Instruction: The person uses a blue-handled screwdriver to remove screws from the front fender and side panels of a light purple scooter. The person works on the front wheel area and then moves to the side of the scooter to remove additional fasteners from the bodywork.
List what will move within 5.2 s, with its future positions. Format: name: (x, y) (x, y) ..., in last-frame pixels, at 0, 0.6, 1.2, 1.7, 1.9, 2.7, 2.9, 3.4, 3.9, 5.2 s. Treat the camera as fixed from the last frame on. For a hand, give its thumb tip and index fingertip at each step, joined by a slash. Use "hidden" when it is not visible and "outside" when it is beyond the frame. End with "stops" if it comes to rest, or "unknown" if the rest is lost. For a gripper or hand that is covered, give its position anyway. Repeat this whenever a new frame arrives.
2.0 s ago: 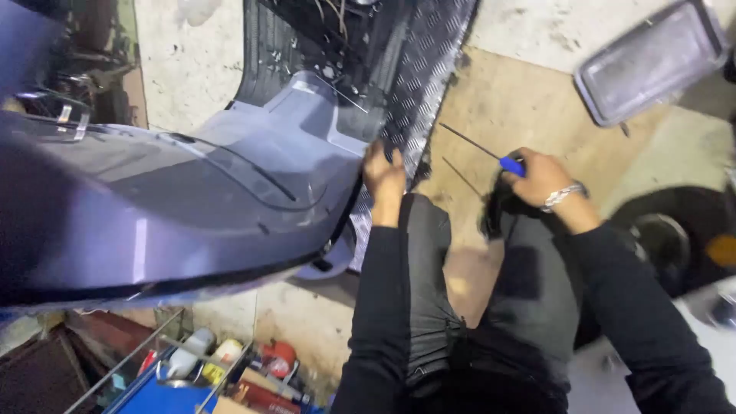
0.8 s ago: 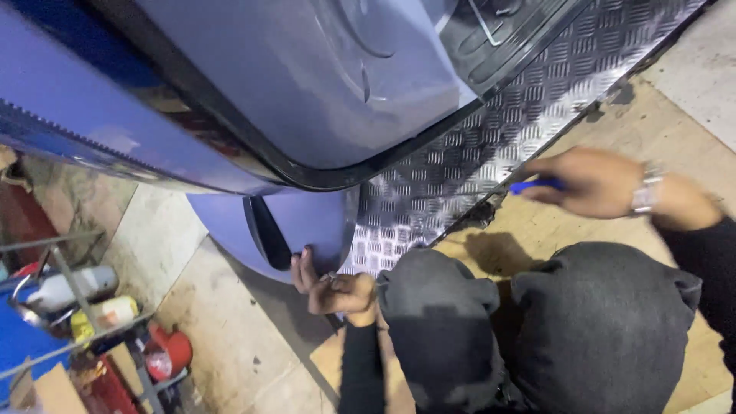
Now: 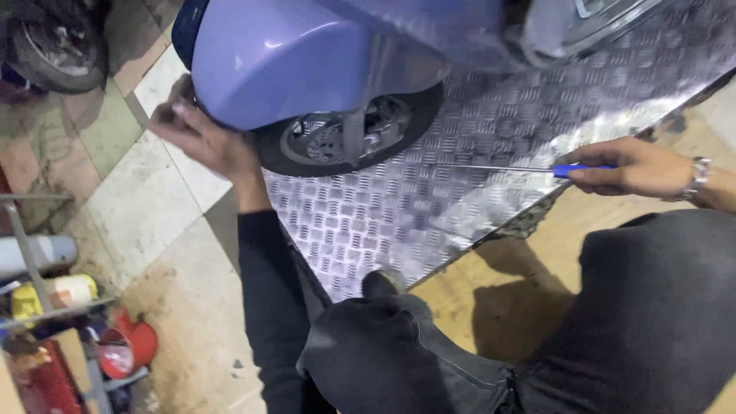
blue-handled screwdriver: (535, 170) (476, 243) (460, 254) (454, 246) (449, 254) (441, 251) (442, 251) (451, 248) (454, 248) (465, 246)
purple front fender with wheel: (293, 75) (271, 78) stops
small metal screw: hidden hidden (395, 174) (396, 174) (394, 172) (387, 169) (385, 165) (407, 165) (409, 165) (427, 166)
left hand: (176, 109)/(174, 103) (383, 161)/(392, 162) (389, 173)/(398, 177) (393, 167)/(397, 171) (390, 171)/(397, 174) (383, 169)/(393, 169) (379, 167)/(393, 164) (383, 158)/(372, 136) (375, 122)/(373, 112) (380, 125)/(372, 108)
right hand: (571, 178)/(557, 176) (497, 272)/(496, 252) (479, 288)/(481, 271) (464, 276)/(471, 257) (469, 283)/(458, 271) (458, 281)/(451, 268) (459, 281)/(452, 266) (467, 282)/(459, 265) (469, 282)/(460, 266) (479, 282)/(470, 265)

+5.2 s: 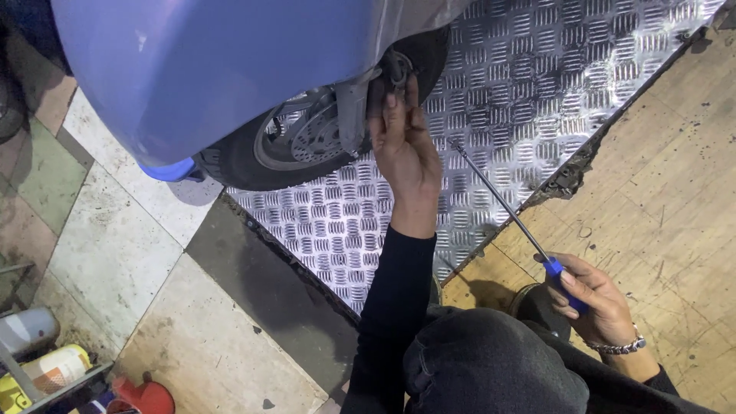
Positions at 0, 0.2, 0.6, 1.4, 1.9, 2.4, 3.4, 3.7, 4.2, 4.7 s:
blue-handled screwdriver: (529, 236) (524, 234) (533, 234) (515, 197) (506, 192) (495, 203) (470, 227) (469, 232) (465, 237) (466, 238)
small metal screw: (455, 145) (448, 146) (463, 141) (404, 89) (396, 86) (387, 84) (387, 93) (388, 89) (397, 88) (399, 94)
left hand: (396, 105)/(378, 84) (402, 112)/(389, 93) (397, 99)/(382, 86) (398, 88)/(396, 72) (399, 89)/(405, 79) (398, 92)/(399, 79) (410, 139)/(430, 132) (414, 144)/(433, 152) (421, 145)/(423, 160) (421, 162)/(438, 152)
right hand: (562, 279)/(540, 258) (558, 278)/(537, 258) (565, 278)/(540, 259) (550, 239)/(533, 211) (533, 230)/(520, 205) (522, 250)/(521, 219) (496, 276)/(474, 246) (474, 307)/(475, 242) (482, 326)/(497, 300) (542, 318)/(500, 288)

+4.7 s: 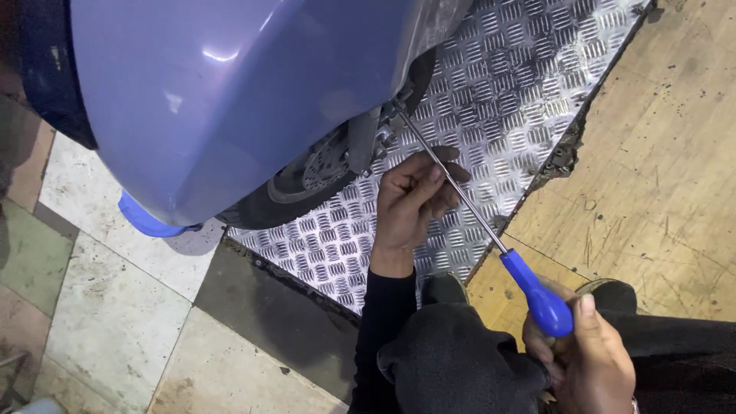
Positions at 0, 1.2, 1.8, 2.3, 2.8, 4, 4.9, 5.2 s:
blue-handled screwdriver: (492, 235) (493, 232) (484, 233) (478, 234) (489, 229) (504, 220) (501, 218) (502, 224)
left hand: (441, 171)/(454, 158) (447, 160)/(448, 174) (439, 159)/(435, 178) (439, 162)/(431, 177) (442, 160)/(440, 170) (442, 151)/(434, 168) (452, 165)/(461, 170) (455, 157)/(439, 180)
right hand: (589, 297)/(536, 276) (532, 318)/(552, 279) (511, 321)/(528, 277) (504, 327)/(540, 270) (555, 290)/(534, 268) (531, 322)/(584, 263) (607, 264)/(536, 307) (538, 298)/(564, 273)

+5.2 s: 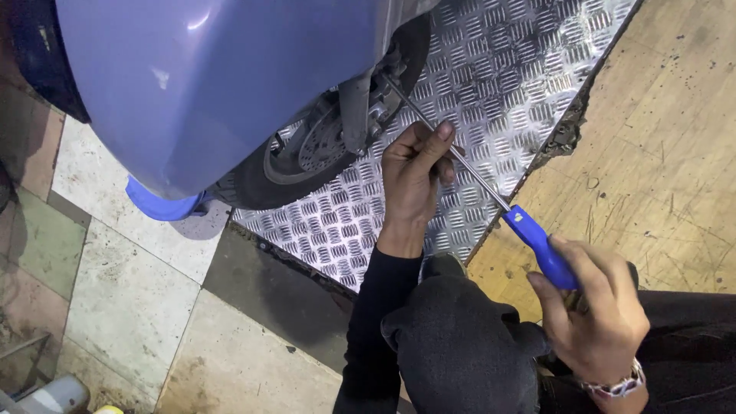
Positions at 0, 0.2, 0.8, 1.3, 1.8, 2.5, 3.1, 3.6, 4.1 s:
blue-handled screwdriver: (497, 197) (486, 199) (484, 198) (481, 201) (482, 202) (500, 231) (626, 233) outside outside
left hand: (449, 129)/(433, 154) (440, 129)/(444, 145) (434, 126)/(441, 138) (427, 121)/(439, 130) (357, 110)/(351, 90) (357, 133)/(310, 103) (404, 114)/(402, 110) outside outside
right hand: (532, 269)/(559, 244) (571, 243)/(510, 253) (550, 242)/(510, 258) (549, 232)/(510, 254) (503, 237)/(510, 207) (515, 288)/(514, 243) (660, 281)/(657, 237) outside outside

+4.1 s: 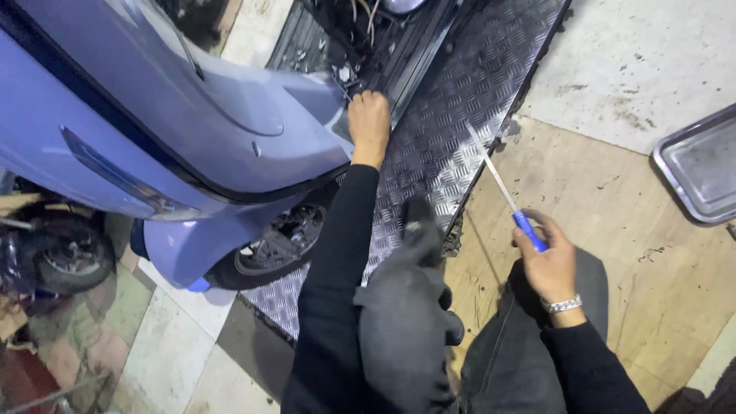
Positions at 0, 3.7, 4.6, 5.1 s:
blue-handled screwdriver: (512, 205) (524, 147) hidden hidden
left hand: (375, 100)/(377, 106) (368, 173)/(386, 175) (387, 119)/(394, 123) (394, 122)/(395, 125)
right hand: (516, 232)/(522, 212) (572, 103)/(535, 103) unknown

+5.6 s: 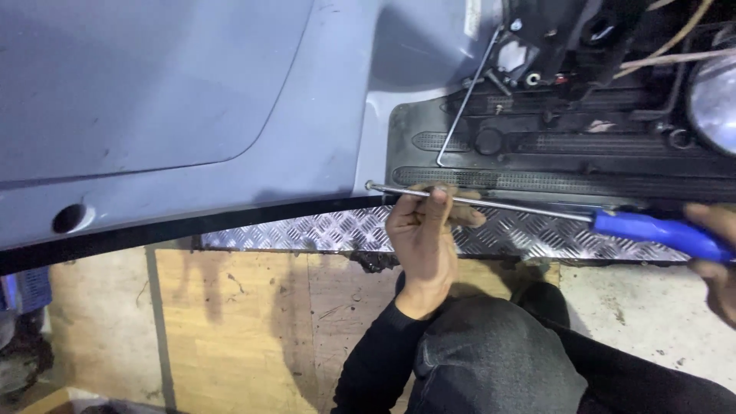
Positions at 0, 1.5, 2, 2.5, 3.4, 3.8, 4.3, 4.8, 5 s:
blue-handled screwdriver: (569, 215) hidden hidden (577, 210) (545, 207) (556, 206) (541, 204) (540, 202) (534, 205)
left hand: (440, 192)/(452, 210) (411, 185)/(429, 206) (414, 182)/(430, 212) (411, 183)/(431, 210) (410, 181)/(437, 194) (410, 178)/(439, 180) (411, 180)/(442, 188) (412, 182)/(444, 188) (411, 185)/(444, 203)

